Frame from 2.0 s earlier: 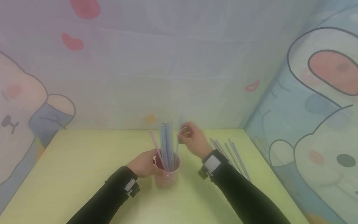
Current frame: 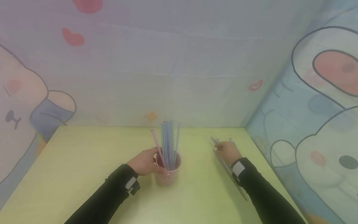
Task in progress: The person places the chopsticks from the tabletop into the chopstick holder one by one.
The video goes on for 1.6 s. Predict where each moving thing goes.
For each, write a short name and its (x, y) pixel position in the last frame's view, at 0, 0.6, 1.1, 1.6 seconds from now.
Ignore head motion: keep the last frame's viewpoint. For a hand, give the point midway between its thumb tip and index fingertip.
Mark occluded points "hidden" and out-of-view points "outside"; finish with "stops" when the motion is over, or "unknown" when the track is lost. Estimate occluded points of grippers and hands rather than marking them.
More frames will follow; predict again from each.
lilac straw-like chopstick: (229, 174) (229, 174) (227, 172) (222, 169)
right hand: (217, 145) (222, 154) (219, 155) (215, 156)

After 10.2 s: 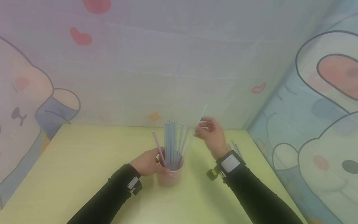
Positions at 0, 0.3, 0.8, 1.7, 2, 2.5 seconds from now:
pale green straw-like chopstick: (196, 130) (192, 135) (186, 142) (182, 148) stops
right hand: (201, 123) (197, 129) (192, 136) (188, 143) (190, 144) (210, 141)

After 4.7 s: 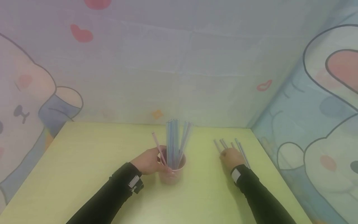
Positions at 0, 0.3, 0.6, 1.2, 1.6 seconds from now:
lilac straw-like chopstick: (227, 161) (224, 163) (218, 162) (212, 161) (210, 143)
right hand: (223, 153) (219, 154) (214, 154) (210, 147) (212, 131)

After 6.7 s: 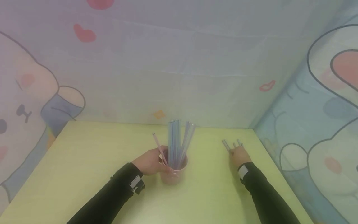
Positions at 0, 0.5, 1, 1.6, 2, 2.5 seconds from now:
lilac straw-like chopstick: (234, 160) (231, 163) (226, 164) (222, 164) (217, 152) (214, 128)
right hand: (231, 150) (227, 152) (221, 155) (217, 148) (217, 138) (219, 118)

